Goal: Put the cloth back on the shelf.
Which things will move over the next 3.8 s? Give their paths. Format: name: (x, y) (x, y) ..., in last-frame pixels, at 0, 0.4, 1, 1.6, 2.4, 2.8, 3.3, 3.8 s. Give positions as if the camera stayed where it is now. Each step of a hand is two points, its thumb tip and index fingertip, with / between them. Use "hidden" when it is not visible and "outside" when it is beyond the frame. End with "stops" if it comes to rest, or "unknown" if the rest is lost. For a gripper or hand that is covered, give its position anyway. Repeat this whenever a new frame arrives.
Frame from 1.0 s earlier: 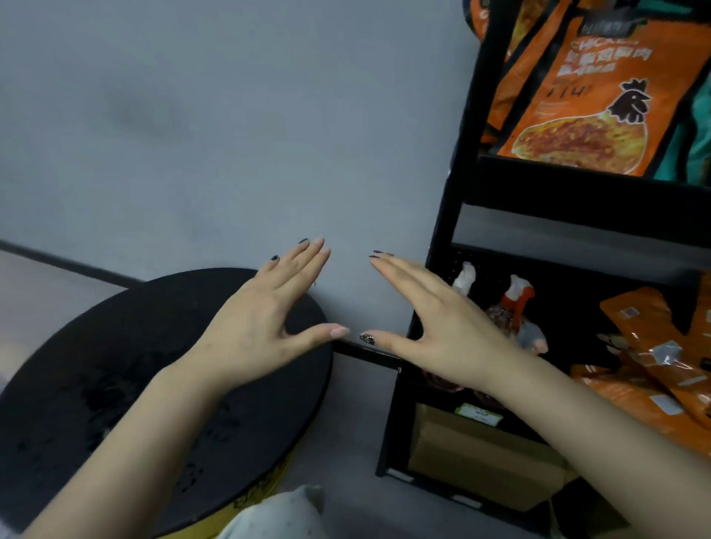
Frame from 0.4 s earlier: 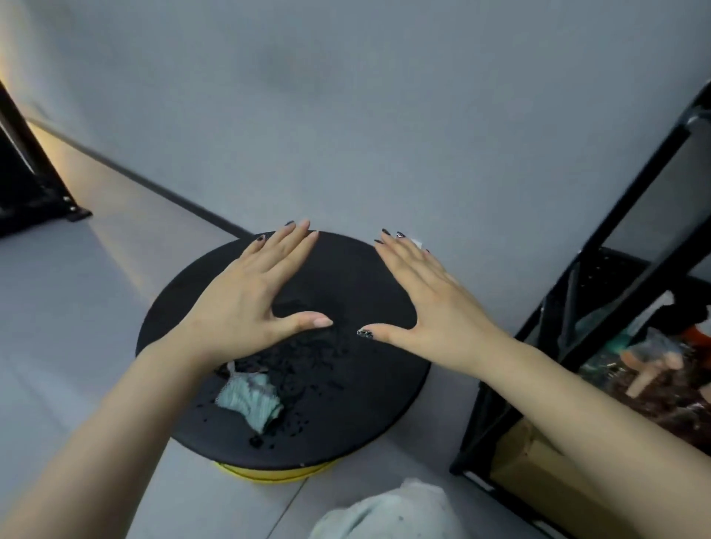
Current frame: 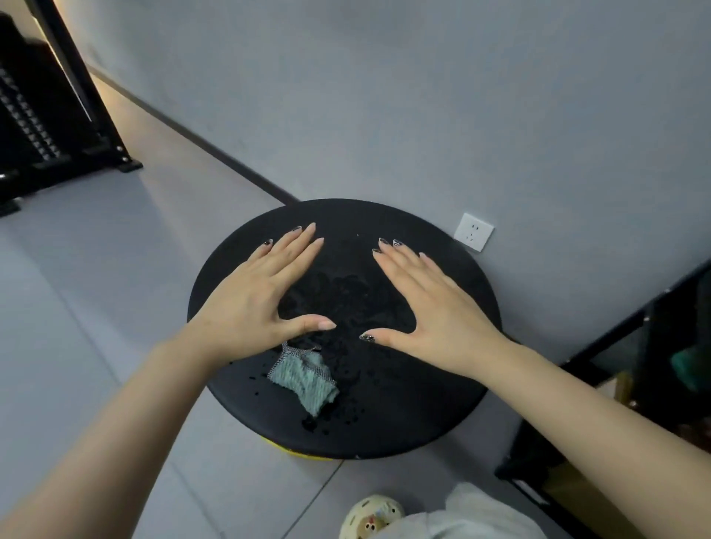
green knitted cleaning cloth: (304, 378) (304, 378) (304, 378) (308, 367) (430, 325) (591, 386) outside outside
left hand: (337, 322)/(325, 234) (300, 349)/(299, 290) (304, 380)/(311, 329) (298, 367)/(306, 361) (423, 307)/(423, 307) (550, 362)/(558, 352) outside outside
right hand: (359, 332)/(370, 242) (320, 368)/(314, 303) (318, 394)/(304, 349) (319, 379)/(309, 368) (436, 329)/(442, 315) (604, 395)/(608, 383) outside outside

